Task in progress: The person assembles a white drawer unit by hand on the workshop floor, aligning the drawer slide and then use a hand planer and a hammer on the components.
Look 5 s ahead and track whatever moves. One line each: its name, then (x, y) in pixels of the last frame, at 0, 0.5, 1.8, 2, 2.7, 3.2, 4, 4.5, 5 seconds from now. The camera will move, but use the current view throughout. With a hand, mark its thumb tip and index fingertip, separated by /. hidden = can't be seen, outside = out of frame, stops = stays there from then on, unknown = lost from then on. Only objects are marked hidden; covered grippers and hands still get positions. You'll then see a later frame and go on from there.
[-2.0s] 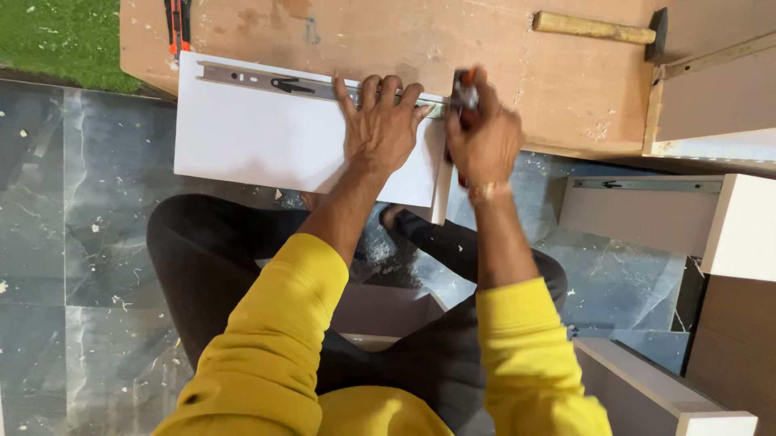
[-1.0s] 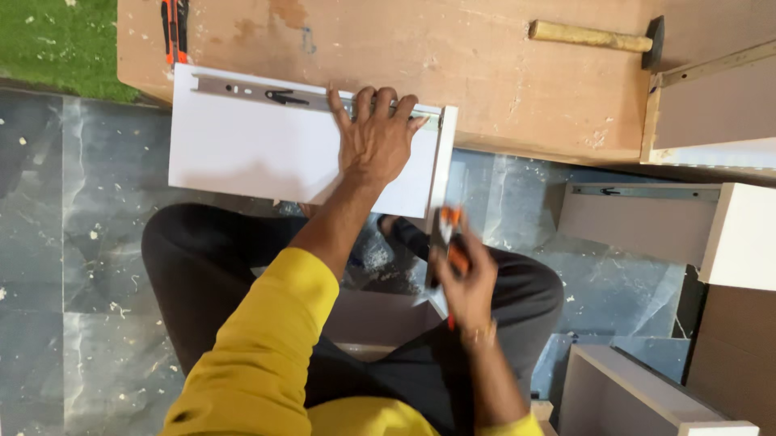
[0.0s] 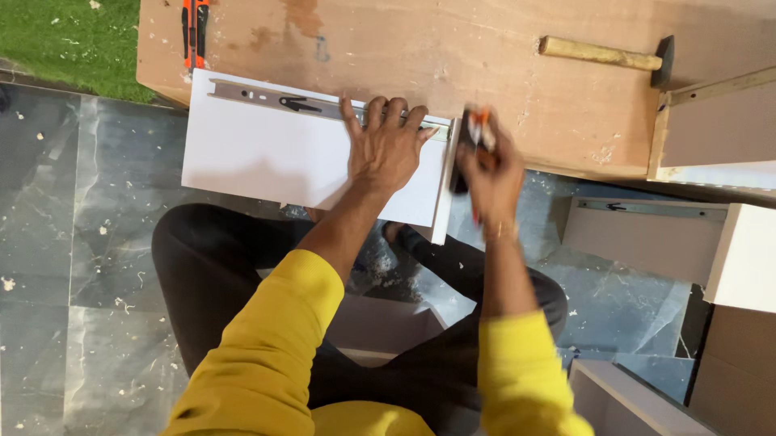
orange and black hand planer: (473, 149) (447, 262) (448, 257) (468, 131) (467, 128) (456, 210) (467, 143) (449, 251) (452, 220)
right hand: (461, 154)/(490, 116) (432, 266)/(460, 228) (432, 264)/(459, 226) (455, 140)/(482, 96) (452, 136)/(482, 90) (445, 216)/(466, 179) (456, 146)/(481, 103) (437, 254)/(461, 213) (442, 228)/(468, 182)

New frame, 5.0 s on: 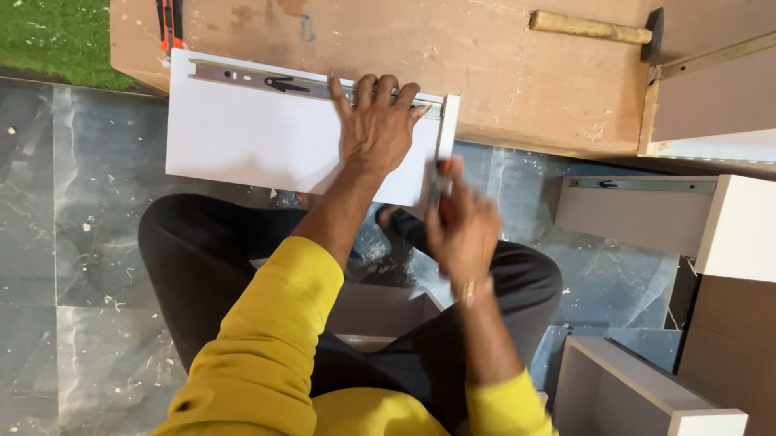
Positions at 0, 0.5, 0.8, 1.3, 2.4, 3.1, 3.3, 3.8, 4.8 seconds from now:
orange and black hand planer: (445, 199) (472, 64) (457, 170) (468, 80) (448, 206) (452, 182) (448, 235) (449, 208) (463, 115)
right hand: (435, 207)/(461, 159) (457, 66)/(486, 16) (444, 175)/(466, 129) (456, 83)/(484, 33) (435, 211)/(460, 167) (442, 190)/(465, 143) (434, 237)/(459, 197) (436, 212)/(460, 166) (450, 114)/(478, 71)

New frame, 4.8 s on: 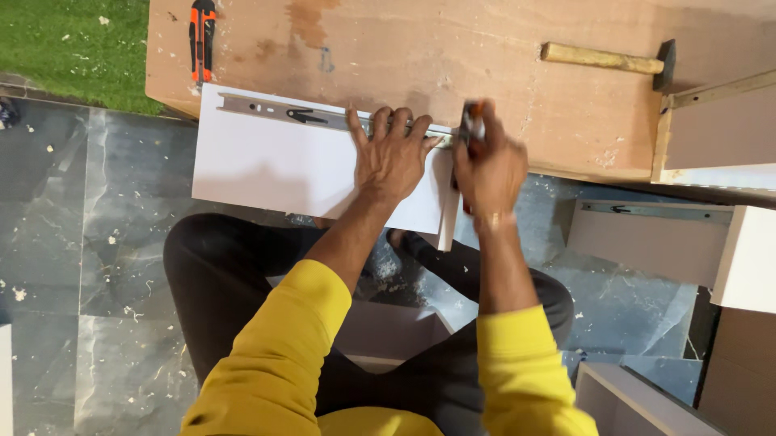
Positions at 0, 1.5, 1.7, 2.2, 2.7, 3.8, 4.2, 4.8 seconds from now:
orange and black hand planer: (472, 140) (511, 290) (491, 284) (438, 287) (446, 273) (439, 279) (458, 174) (460, 175)
left hand: (433, 141)/(425, 123) (425, 266)/(450, 238) (422, 239)/(441, 213) (430, 139)/(425, 116) stops
right hand: (459, 139)/(486, 100) (531, 296)/(527, 258) (478, 281)/(515, 249) (424, 295)/(452, 253) (432, 274)/(458, 237) (427, 279)/(452, 239) (449, 179)/(474, 132) (451, 182)/(476, 137)

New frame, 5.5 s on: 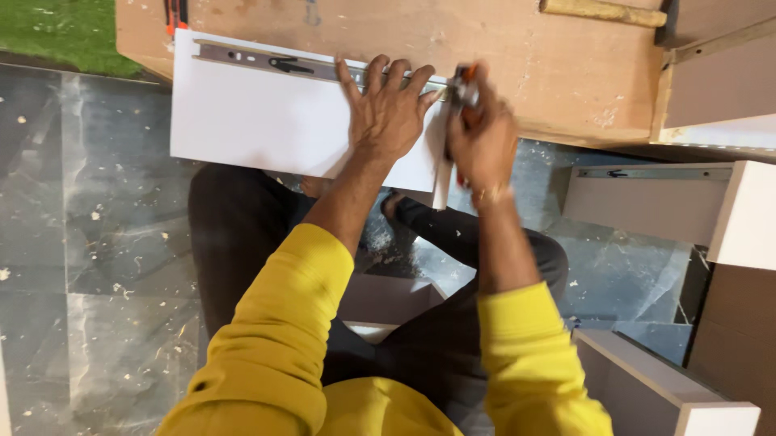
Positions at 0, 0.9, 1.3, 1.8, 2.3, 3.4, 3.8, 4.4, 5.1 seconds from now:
orange and black hand planer: (464, 109) (509, 200) (495, 244) (468, 216) (456, 182) (449, 210) (464, 132) (458, 167) (452, 204)
left hand: (434, 95)/(429, 69) (439, 165)/(451, 136) (418, 242)/(442, 220) (429, 118)/(425, 72) (425, 91)/(419, 63) stops
right hand: (456, 113)/(482, 65) (503, 193)/(531, 164) (487, 241)/(520, 210) (450, 216)/(485, 172) (441, 191)/(466, 148) (437, 214)/(460, 171) (450, 141)/(475, 90) (443, 175)/(467, 130) (440, 210)/(464, 164)

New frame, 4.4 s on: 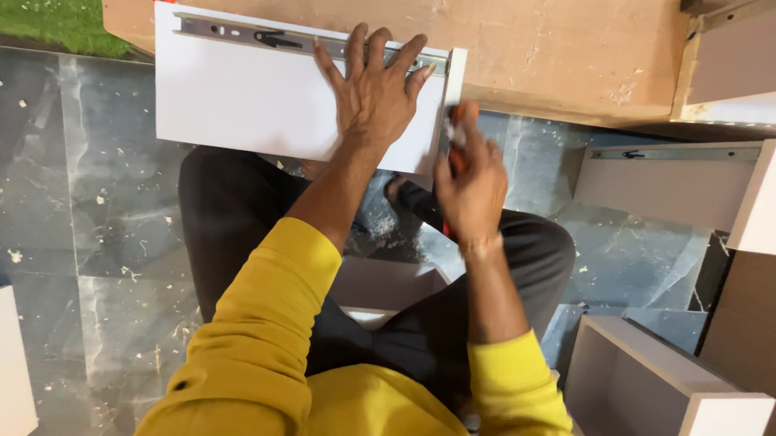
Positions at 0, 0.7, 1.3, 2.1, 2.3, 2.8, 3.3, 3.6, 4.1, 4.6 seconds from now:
orange and black hand planer: (457, 153) (450, 192) (451, 177) (445, 218) (462, 92) (440, 242) (459, 172) (463, 162) (450, 231) (475, 106)
right hand: (442, 161)/(467, 112) (439, 198)/(463, 150) (438, 183)/(462, 132) (433, 214)/(459, 166) (454, 97)/(477, 40) (425, 243)/(452, 199) (442, 176)/(475, 126) (448, 165)/(478, 120) (439, 230)/(469, 188) (469, 107)/(497, 62)

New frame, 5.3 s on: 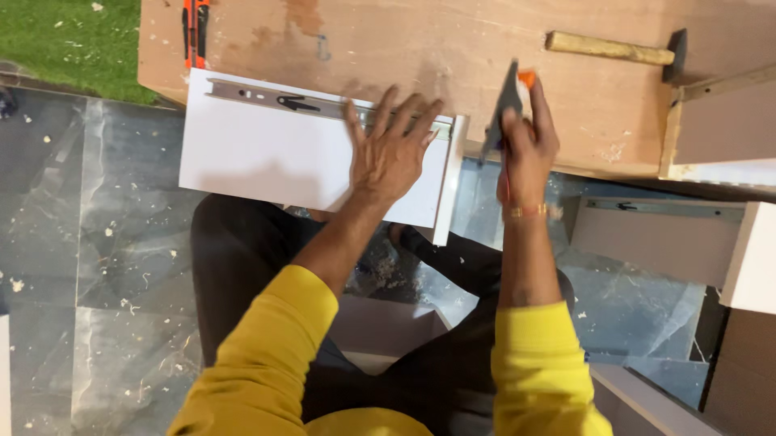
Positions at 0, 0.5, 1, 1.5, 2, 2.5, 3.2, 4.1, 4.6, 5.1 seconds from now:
orange and black hand planer: (507, 115) (529, 269) (528, 273) (526, 271) (527, 269) (525, 268) (524, 268) (533, 273) (542, 271) (706, 307)
left hand: (432, 137)/(438, 103) (412, 220)/(445, 217) (417, 159)/(452, 138) (396, 261)/(432, 245) (394, 240)/(431, 232) (377, 226)/(427, 211) (429, 134)/(460, 111) (430, 132)/(453, 104) (458, 225)/(482, 204) (372, 180)/(390, 155)
right hand: (506, 115)/(531, 80) (550, 274)/(553, 240) (552, 276)/(552, 240) (551, 273)/(549, 237) (553, 272)/(550, 236) (550, 271)/(547, 236) (548, 269)/(544, 234) (561, 272)/(535, 248) (568, 283)/(547, 253) (679, 297)/(725, 293)

